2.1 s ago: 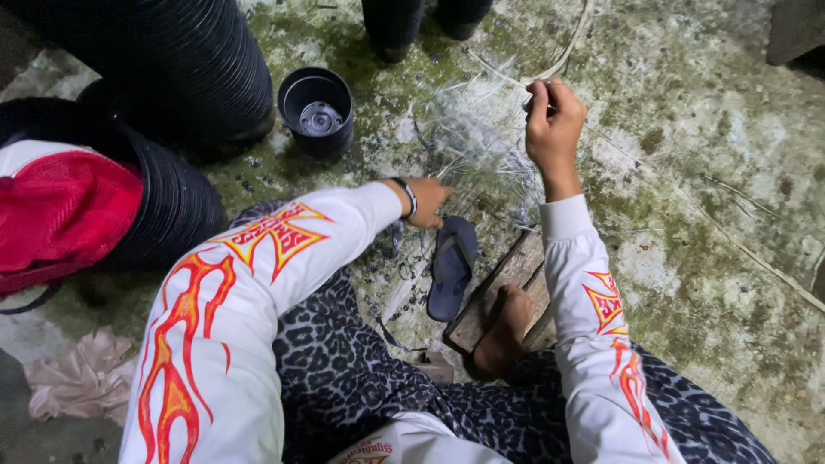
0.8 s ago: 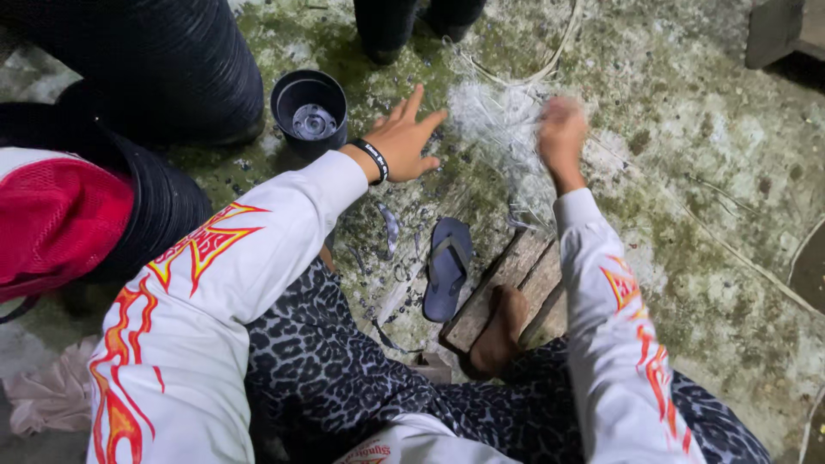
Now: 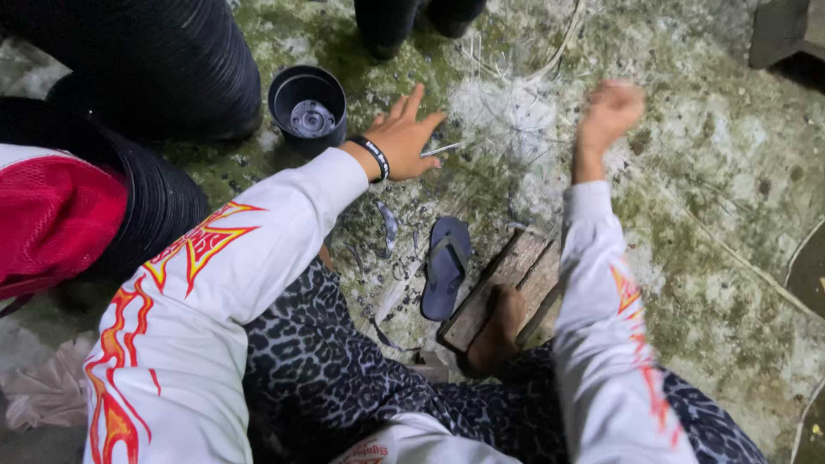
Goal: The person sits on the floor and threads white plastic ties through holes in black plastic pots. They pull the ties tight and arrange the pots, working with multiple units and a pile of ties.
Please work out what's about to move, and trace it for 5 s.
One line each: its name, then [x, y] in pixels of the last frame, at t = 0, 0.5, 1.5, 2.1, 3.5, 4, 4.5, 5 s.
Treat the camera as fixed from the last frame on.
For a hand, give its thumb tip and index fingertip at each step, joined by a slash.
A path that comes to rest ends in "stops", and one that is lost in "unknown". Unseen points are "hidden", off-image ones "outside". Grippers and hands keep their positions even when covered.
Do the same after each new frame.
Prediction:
small bunch of thin white ties: [548, 113] [546, 105] [562, 95] [568, 112] [572, 104] [606, 89] [581, 91] [569, 112]
left hand: [435, 166]/[441, 115] [440, 158]/[436, 106] [445, 148]/[437, 96] [443, 160]/[435, 117] [434, 168]/[430, 134] [434, 171]/[429, 136] [433, 176]/[428, 146] [433, 176]/[429, 145]
right hand: [598, 84]/[584, 93] [617, 64]/[600, 72] [640, 25]/[630, 48] [670, 55]/[665, 56] [622, 81]/[607, 82] [665, 47]/[654, 58] [587, 116]/[586, 120] [563, 140]/[564, 148]

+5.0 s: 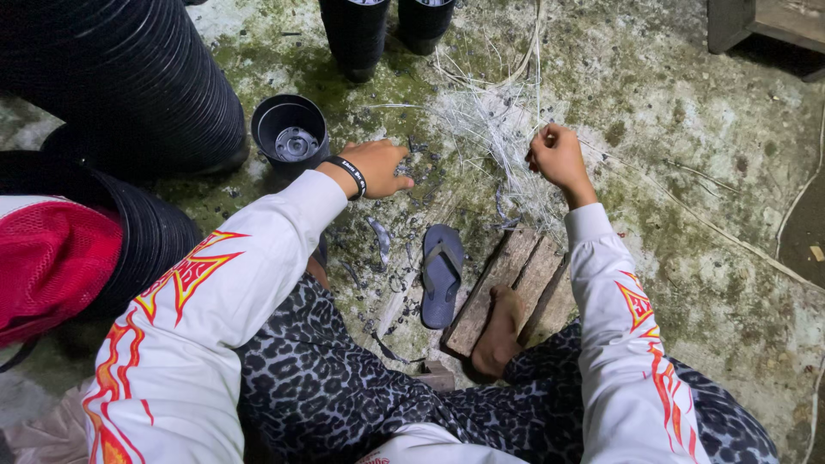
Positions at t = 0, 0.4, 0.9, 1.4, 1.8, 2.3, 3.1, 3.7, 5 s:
small bunch of thin white ties: [536, 110] [498, 148] [499, 148] [497, 160] [494, 163] [492, 157] [483, 151] [466, 148] [442, 133]
left hand: [410, 185]/[404, 155] [410, 187]/[404, 154] [410, 189]/[405, 158] [409, 191]/[404, 158] [409, 192]/[403, 163] [409, 194]/[402, 167] [408, 197]/[401, 169] [406, 198]/[400, 168] [468, 181]/[469, 129]
right hand: [534, 137]/[535, 144] [513, 162]/[496, 172] [506, 160]/[491, 163] [504, 172]/[501, 171] [492, 179]/[486, 176] [493, 167]/[488, 164] [484, 164]/[482, 163] [475, 164]/[464, 165] [449, 159]/[441, 168]

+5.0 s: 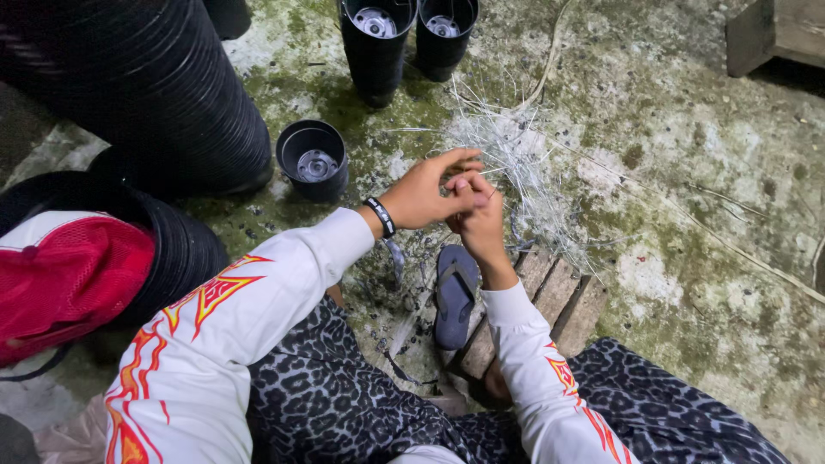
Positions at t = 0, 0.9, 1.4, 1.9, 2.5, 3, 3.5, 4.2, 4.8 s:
small bunch of thin white ties: [454, 155] [377, 98] [386, 110] [436, 131] [446, 105] [414, 107] [363, 97] [345, 79] [342, 94]
left hand: [479, 202]/[480, 151] [369, 78]/[378, 79] [368, 77]/[380, 73] [450, 178]/[451, 179] [448, 143]/[456, 148] [411, 90]/[420, 95] [335, 49]/[350, 54] [310, 44]/[324, 46] [296, 41]/[317, 54]
right hand: [462, 180]/[453, 188] [422, 195]/[420, 197] [433, 194]/[421, 204] [451, 184]/[437, 194] [450, 182]/[434, 187] [438, 183]/[425, 193] [421, 195]/[414, 205] [435, 196]/[426, 208] [462, 161]/[457, 167]

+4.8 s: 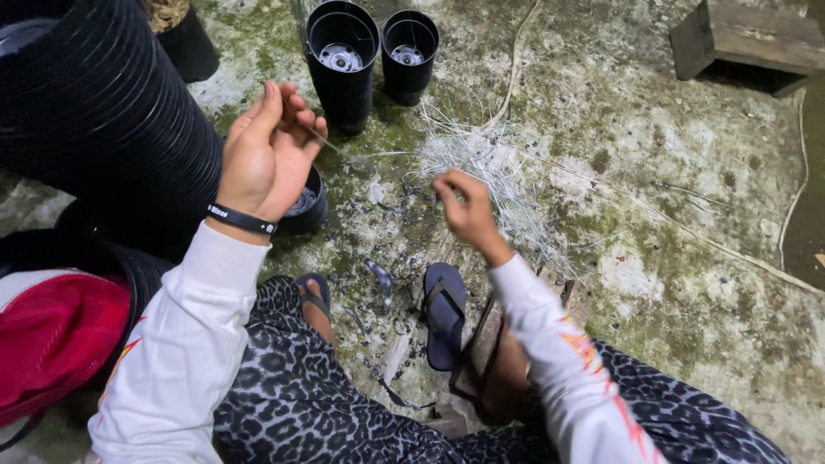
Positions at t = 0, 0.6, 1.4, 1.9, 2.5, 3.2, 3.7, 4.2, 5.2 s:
small bunch of thin white ties: [313, 131] [365, 117] [398, 147] [383, 151] [397, 167] [470, 183] [451, 201] [439, 186] [454, 201]
left hand: [265, 86]/[287, 96] [316, 80]/[338, 93] [269, 134]/[257, 149] [232, 103]/[239, 120] [255, 106]/[274, 153] [343, 212]/[335, 242] [361, 220]/[349, 256] [363, 195]/[362, 221] [375, 210]/[357, 244]
right hand: [437, 184]/[433, 189] [506, 161]/[506, 168] [549, 176]/[551, 182] [526, 197]/[537, 203] [521, 202]/[524, 220] [630, 139]/[636, 139] [570, 168]/[578, 166] [565, 174]/[573, 176] [571, 171]/[580, 169]

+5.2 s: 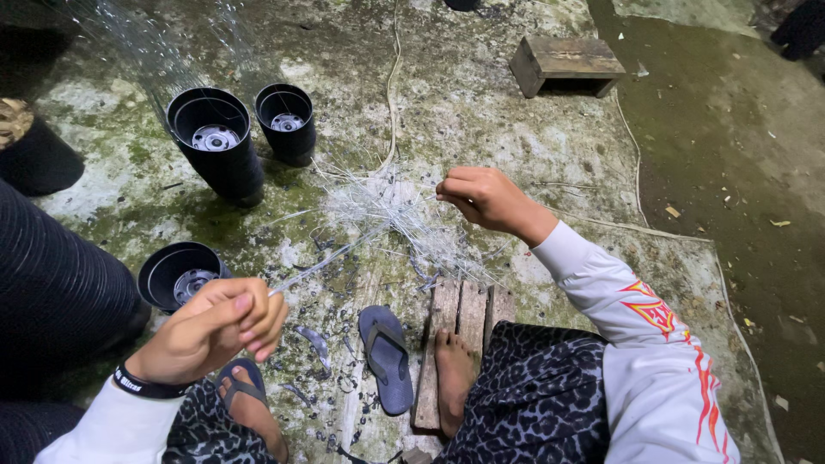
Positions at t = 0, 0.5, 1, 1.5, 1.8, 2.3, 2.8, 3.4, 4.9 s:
small bunch of thin white ties: [335, 255] [325, 247] [304, 250] [329, 282] [321, 288] [300, 270] [288, 257] [299, 264] [249, 198]
left hand: [248, 290]/[239, 328] [222, 270]/[219, 306] [127, 256]/[132, 296] [181, 356]/[186, 382] [198, 338]/[187, 366] [200, 330]/[187, 356] [119, 286]/[137, 323] [163, 287]/[171, 326] [311, 242]/[319, 230]
right hand: [440, 199]/[446, 195] [440, 208]/[444, 205] [464, 219]/[479, 233] [472, 203]/[500, 211] [453, 228]/[484, 242] [436, 208]/[429, 208] [442, 226]/[457, 240] [460, 214]/[486, 227] [361, 277]/[368, 279]

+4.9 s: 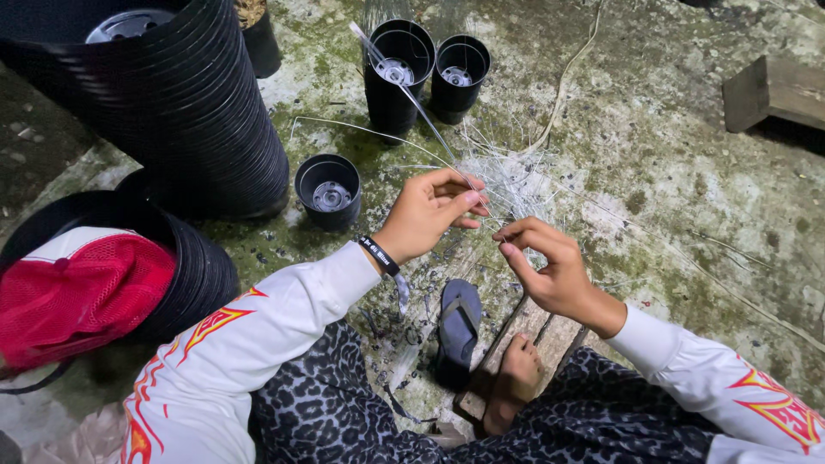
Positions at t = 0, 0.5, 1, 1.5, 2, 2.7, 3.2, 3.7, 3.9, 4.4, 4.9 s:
small bunch of thin white ties: [436, 135] [424, 131] [451, 142] [457, 145] [457, 156] [464, 197] [492, 225] [500, 232] stops
left hand: [472, 196]/[480, 187] [470, 189]/[477, 178] [489, 225]/[495, 215] [486, 216]/[489, 211] [478, 202]/[480, 194] [473, 211]/[483, 207] [501, 251]/[501, 246] [499, 242]/[500, 239] [497, 241]/[500, 238] [493, 242]/[493, 235] [487, 242]/[485, 237]
right hand: [505, 247]/[509, 251] [506, 249]/[506, 236] [496, 237]/[502, 229] [511, 225]/[514, 226] [504, 243]/[502, 233] [552, 204]/[549, 206] [528, 219]/[527, 226] [513, 235]/[518, 225] [513, 239]/[513, 232] [505, 238]/[509, 236] [505, 242]/[513, 242]

